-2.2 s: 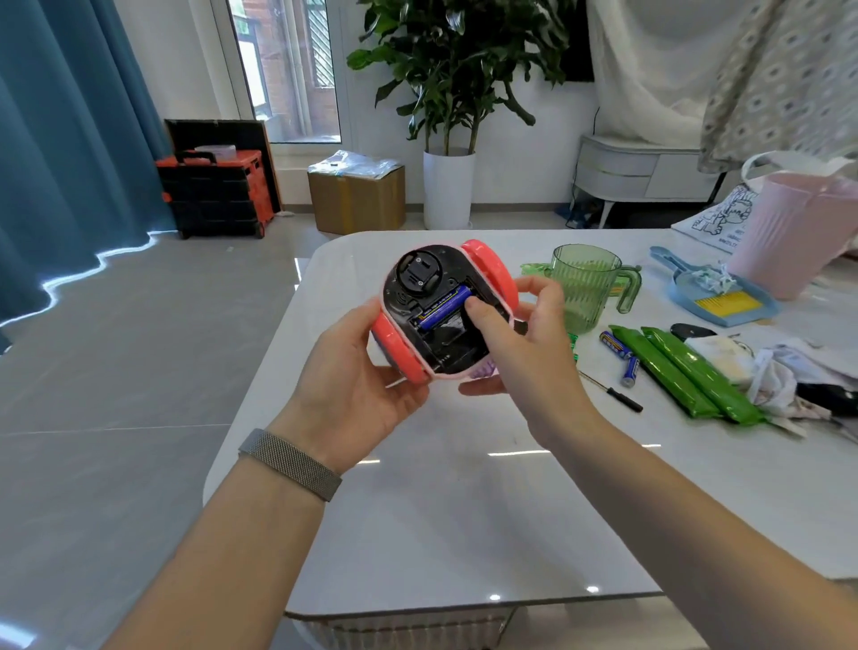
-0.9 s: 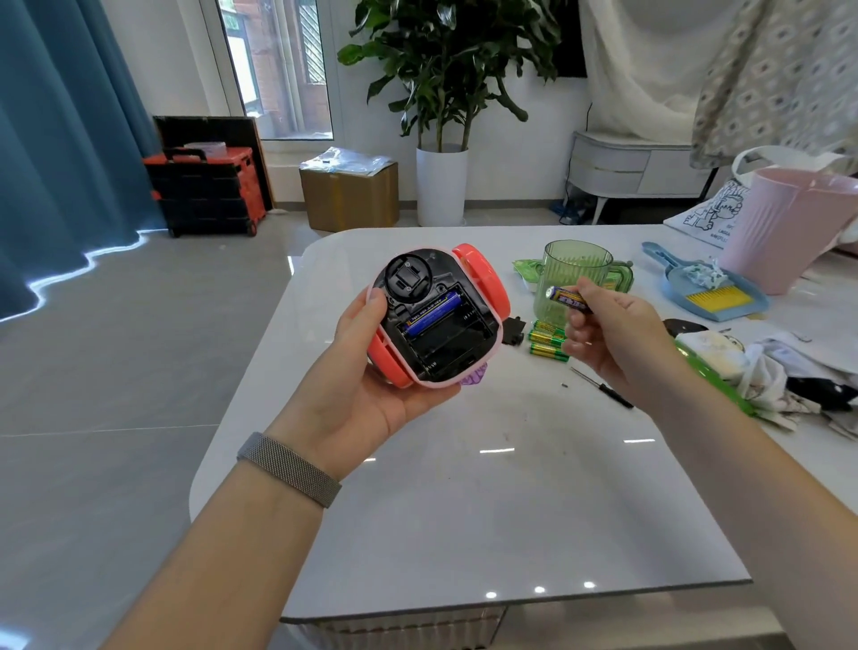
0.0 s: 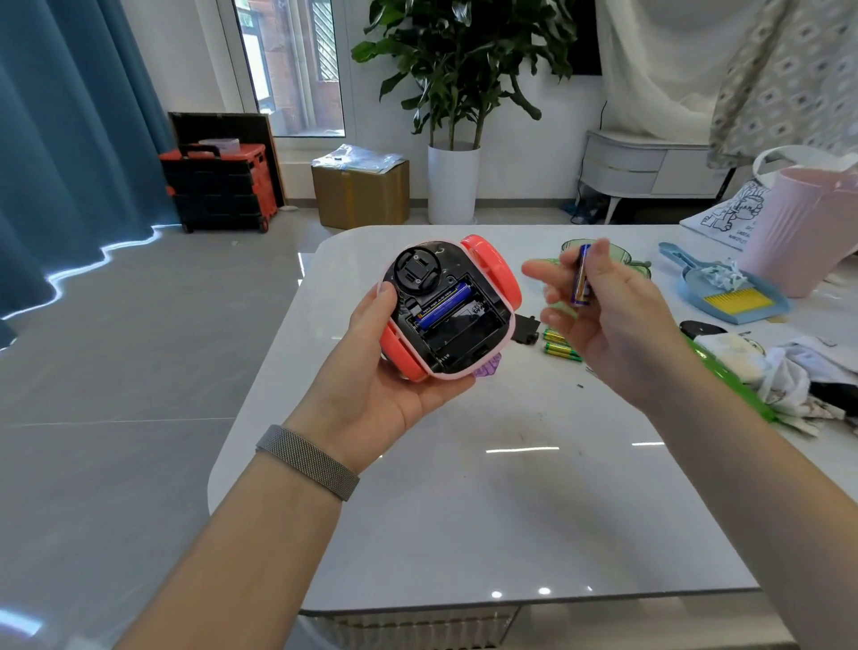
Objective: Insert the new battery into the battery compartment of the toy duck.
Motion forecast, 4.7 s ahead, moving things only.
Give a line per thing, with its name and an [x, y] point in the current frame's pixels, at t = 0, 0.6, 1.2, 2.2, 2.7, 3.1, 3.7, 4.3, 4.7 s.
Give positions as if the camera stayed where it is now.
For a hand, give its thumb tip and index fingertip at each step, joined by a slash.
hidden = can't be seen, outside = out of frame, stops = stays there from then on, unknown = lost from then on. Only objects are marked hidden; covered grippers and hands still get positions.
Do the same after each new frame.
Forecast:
pink toy duck with red wheels and black base: [448, 307] [447, 304] [445, 303] [458, 306] [458, 306] [457, 307] [472, 337] [477, 338] [475, 331]
blue AA battery: [445, 307] [446, 303] [464, 290] [460, 303] [460, 305] [461, 306] [472, 336] [478, 337] [476, 330]
blue and orange AA battery: [583, 275] [505, 284] [447, 325] [468, 321] [470, 322] [472, 323] [480, 354] [487, 355] [485, 347]
blue and orange AA battery: [623, 341] [623, 341] [623, 341] [623, 341] [623, 341] [623, 341] [620, 339] [617, 339] [611, 285]
left hand: [403, 293]/[431, 287] [404, 290]/[436, 286] [424, 289]/[444, 278] [461, 328]/[424, 278] [461, 330]/[415, 274] [459, 329]/[416, 274] [436, 297]/[440, 293] [432, 299]/[444, 297] [428, 297]/[440, 295]
right hand: [589, 238]/[551, 262] [499, 275]/[520, 247] [468, 316]/[446, 303] [470, 315]/[508, 249] [471, 310]/[502, 254] [470, 310]/[504, 251] [620, 345]/[616, 327] [626, 343]/[642, 342] [612, 289]/[604, 271]

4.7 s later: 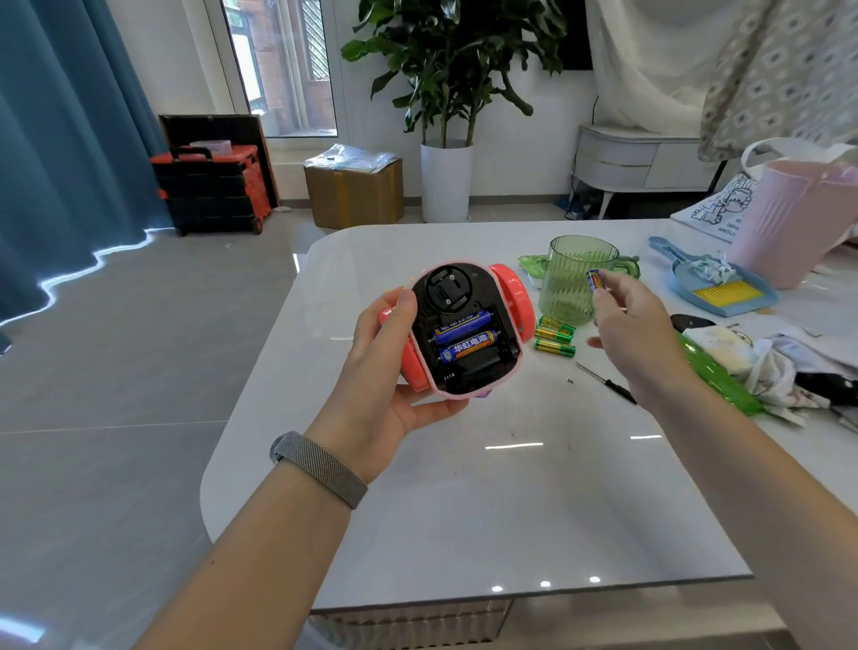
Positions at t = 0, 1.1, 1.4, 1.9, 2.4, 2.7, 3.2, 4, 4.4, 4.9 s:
pink toy duck with red wheels and black base: [461, 330] [421, 296] [433, 301] [427, 306] [419, 318] [426, 318] [416, 310] [442, 321] stops
blue AA battery: [463, 328] [418, 295] [433, 301] [431, 306] [422, 321] [428, 322] [415, 309] [442, 320] stops
blue and orange AA battery: [468, 346] [433, 308] [447, 315] [444, 319] [435, 334] [439, 335] [426, 324] [452, 337] stops
blue and orange AA battery: [597, 281] [498, 293] [466, 316] [458, 332] [444, 352] [449, 352] [441, 336] [460, 351] stops
black battery cover: hidden [502, 323] [502, 323] [502, 323] [502, 323] [502, 323] [502, 323] [498, 355] [496, 370] [571, 266]
left hand: [413, 297]/[427, 295] [368, 283]/[411, 288] [409, 292]/[412, 291] [447, 338]/[402, 288] [446, 350]/[393, 294] [447, 357]/[396, 292] [382, 291]/[416, 286] [416, 312]/[432, 294] [417, 312]/[431, 296] [406, 302]/[431, 296]
right hand: [599, 285]/[591, 267] [499, 274]/[487, 283] [478, 302]/[474, 287] [472, 300]/[471, 292] [451, 326]/[459, 280] [458, 326]/[469, 285] [566, 344]/[566, 319] [489, 351]/[498, 356] [467, 373]/[496, 353] [555, 257]/[584, 248]

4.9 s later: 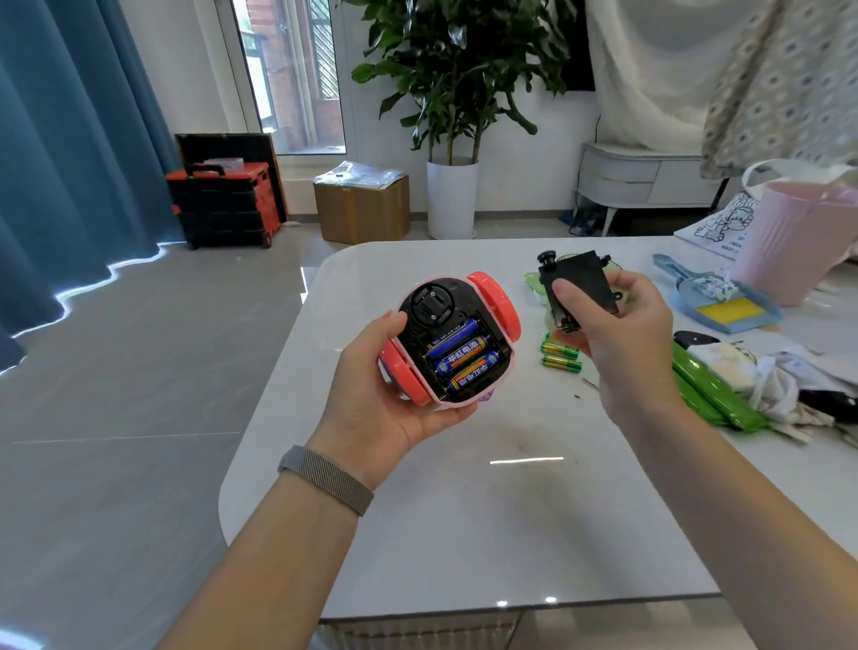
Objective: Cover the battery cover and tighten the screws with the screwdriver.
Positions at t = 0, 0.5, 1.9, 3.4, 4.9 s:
pink toy duck with red wheels and black base: [450, 340] [443, 327] [438, 324] [459, 332] [447, 335]
blue AA battery: [452, 340] [443, 326] [455, 309] hidden hidden
blue and orange AA battery: [463, 357] [452, 340] hidden hidden hidden
blue and orange AA battery: [475, 371] [465, 355] hidden hidden hidden
black battery cover: [578, 288] [535, 285] [459, 342] [469, 354] [450, 358]
left hand: [421, 321]/[443, 314] [419, 317]/[432, 308] [448, 344]/[426, 308] [455, 326]/[434, 302] [434, 317]/[423, 304]
right hand: [562, 278]/[590, 269] [534, 282]/[510, 274] [479, 312]/[484, 296] [482, 295]/[490, 283] [484, 317]/[494, 283]

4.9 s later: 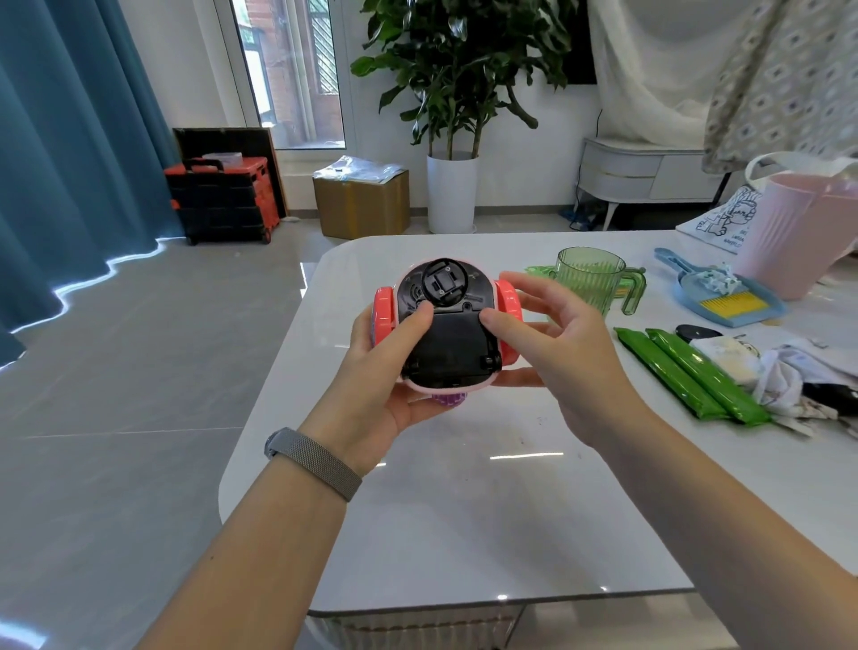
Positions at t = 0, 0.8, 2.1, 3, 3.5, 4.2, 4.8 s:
pink toy duck with red wheels and black base: [448, 327] [450, 325] [464, 333] [466, 335] [477, 318] [500, 313] [494, 310]
black battery cover: [452, 348] [458, 344] [470, 354] [470, 356] [487, 338] [511, 328] [510, 325]
tiny screw: hidden [577, 392] [483, 307] [485, 315] [497, 288] [521, 278] [515, 269]
left hand: [435, 309]/[424, 296] [435, 311]/[426, 301] [451, 316]/[433, 309] [456, 319]/[432, 310] [473, 298]/[441, 298] [485, 309]/[474, 312] [485, 278]/[462, 306]
right hand: [486, 308]/[495, 274] [577, 390]/[577, 388] [483, 310]/[484, 302] [491, 316]/[487, 308] [500, 292]/[500, 288] [516, 280]/[528, 280] [510, 275]/[515, 250]

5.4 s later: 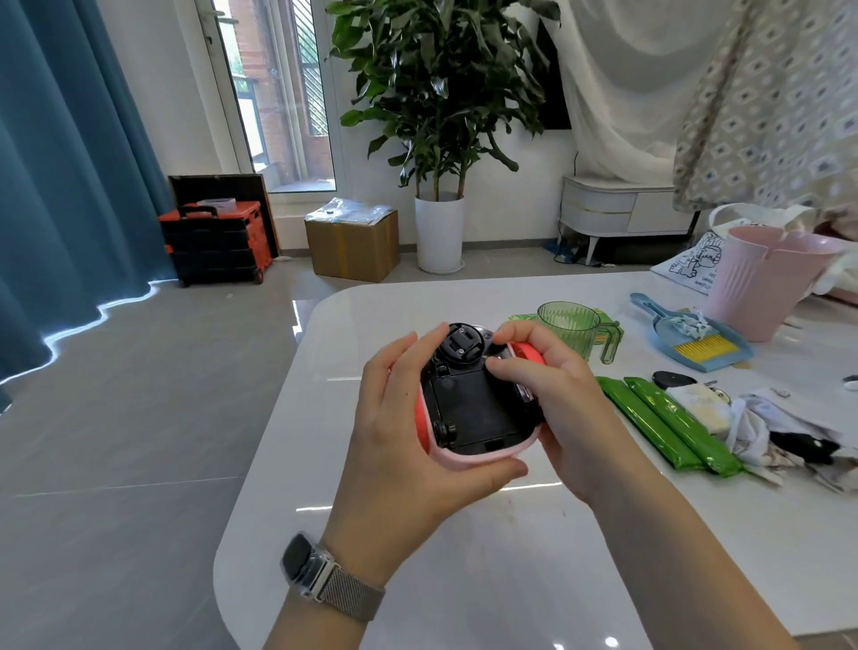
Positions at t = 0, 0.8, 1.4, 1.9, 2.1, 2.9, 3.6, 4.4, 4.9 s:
small black-handled screwdriver: hidden [598, 446] [595, 427] [586, 372] [576, 389] [605, 351] [555, 384] [542, 393] [539, 373]
left hand: [530, 474]/[458, 324] [521, 479]/[463, 350] [521, 475]/[459, 350] [523, 470]/[462, 349] [523, 468]/[459, 347] [528, 468]/[460, 347] [529, 467]/[464, 348] [531, 470]/[470, 354] [534, 471]/[472, 352]
right hand: [482, 361]/[491, 340] [577, 362]/[580, 346] [596, 422]/[602, 449] [581, 361]/[578, 376] [564, 370]/[558, 381] [606, 300]/[589, 292] [576, 317]/[564, 314] [562, 325]/[552, 318] [554, 310]/[531, 266]

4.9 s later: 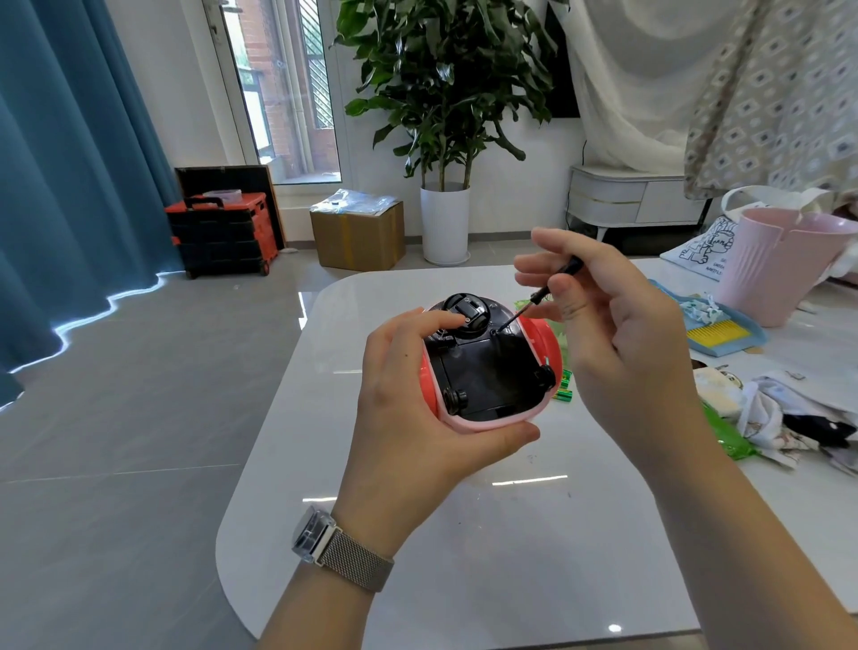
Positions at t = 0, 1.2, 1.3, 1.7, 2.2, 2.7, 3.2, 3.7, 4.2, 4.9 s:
small black-handled screwdriver: [540, 295] [526, 292] [525, 290] [523, 291] [523, 294] [521, 289] [524, 293] [521, 298] [523, 297] [522, 310]
right hand: [560, 276]/[536, 231] [523, 269]/[531, 246] [537, 262]/[525, 242] [526, 275]/[532, 245] [513, 276]/[543, 244] [535, 267]/[529, 247] [541, 263]/[533, 221] [520, 276]/[541, 257] [554, 265]/[524, 234] [507, 298]/[528, 273]

